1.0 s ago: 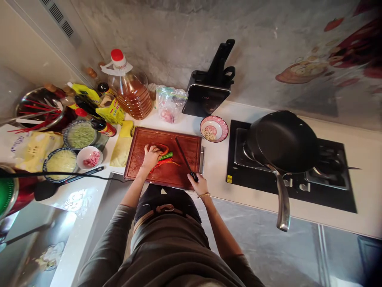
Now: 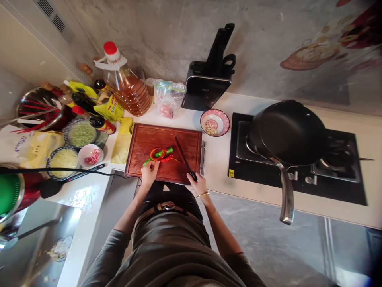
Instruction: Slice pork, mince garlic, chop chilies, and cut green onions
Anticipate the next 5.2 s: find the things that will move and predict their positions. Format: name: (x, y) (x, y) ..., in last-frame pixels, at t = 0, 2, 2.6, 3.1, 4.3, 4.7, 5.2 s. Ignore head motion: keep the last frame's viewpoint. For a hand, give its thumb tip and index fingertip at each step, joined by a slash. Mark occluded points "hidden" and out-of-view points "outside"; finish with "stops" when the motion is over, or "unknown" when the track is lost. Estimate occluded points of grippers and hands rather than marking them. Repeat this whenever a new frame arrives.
black kitchen knife: (184, 158) (172, 146) (191, 150) (189, 154) (184, 158) (186, 157) (193, 157)
green chili pepper: (158, 155) (148, 156) (153, 147) (172, 147) (172, 147) (172, 149) (155, 145)
bunch of red chilies: (161, 156) (146, 160) (159, 150) (163, 154) (158, 156) stops
left hand: (159, 161)/(159, 164) (153, 160)/(151, 160) (170, 154)/(159, 148) (160, 164)/(163, 154) (158, 162)/(161, 159) (172, 161)/(180, 158) (167, 145)/(169, 136)
right hand: (187, 173)/(192, 179) (175, 162)/(179, 164) (187, 171)/(189, 175) (190, 173)/(192, 176) (186, 176)/(188, 179) (187, 175)/(189, 179) (192, 176)/(193, 179)

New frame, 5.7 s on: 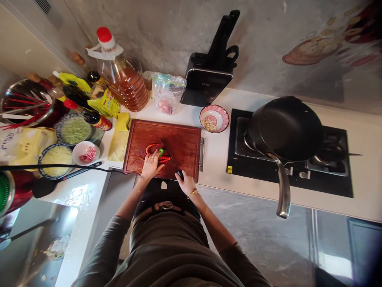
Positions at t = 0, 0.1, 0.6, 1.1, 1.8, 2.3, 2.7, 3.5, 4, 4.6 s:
green chili pepper: (153, 160) (154, 163) (155, 160) (154, 158) (152, 156) (152, 153) (150, 153) (148, 158) (150, 155) (151, 158)
bunch of red chilies: (158, 155) (157, 156) (157, 152) (155, 149) (154, 147) (153, 145) (152, 145) (149, 149) stops
right hand: (176, 174)/(178, 175) (175, 173)/(177, 174) (185, 171)/(185, 173) (184, 174)/(186, 178) (182, 173)/(184, 176) (180, 170)/(183, 174) (176, 166)/(179, 169) (180, 172)/(183, 176) (174, 165)/(177, 169) (178, 169)/(179, 173)

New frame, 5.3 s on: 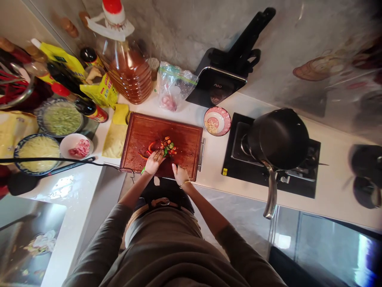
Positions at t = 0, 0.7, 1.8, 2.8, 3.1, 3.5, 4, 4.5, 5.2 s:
black kitchen knife: (169, 156) (170, 156) (171, 154) (167, 148) (170, 148) (169, 154) (167, 156) (168, 153) (166, 150)
right hand: (173, 164)/(174, 166) (179, 171)/(179, 175) (179, 168)/(179, 172) (174, 161)/(174, 163) (179, 165)/(179, 169) (178, 169)/(178, 174) (173, 165)/(175, 168) (177, 166)/(177, 170) (174, 163)/(174, 165)

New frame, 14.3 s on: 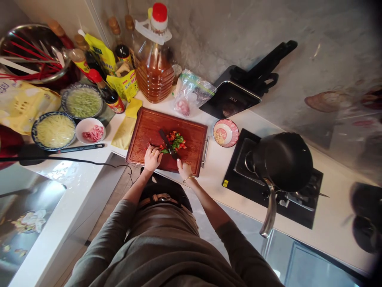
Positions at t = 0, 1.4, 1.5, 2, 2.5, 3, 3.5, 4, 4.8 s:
black kitchen knife: (169, 147) (171, 156) (172, 156) (171, 147) (169, 152) (171, 150) (167, 151) (171, 151) (171, 151)
right hand: (177, 159)/(176, 163) (180, 164)/(181, 170) (179, 163)/(180, 169) (180, 160)/(180, 164) (176, 162)/(179, 169) (179, 161)/(179, 165) stops

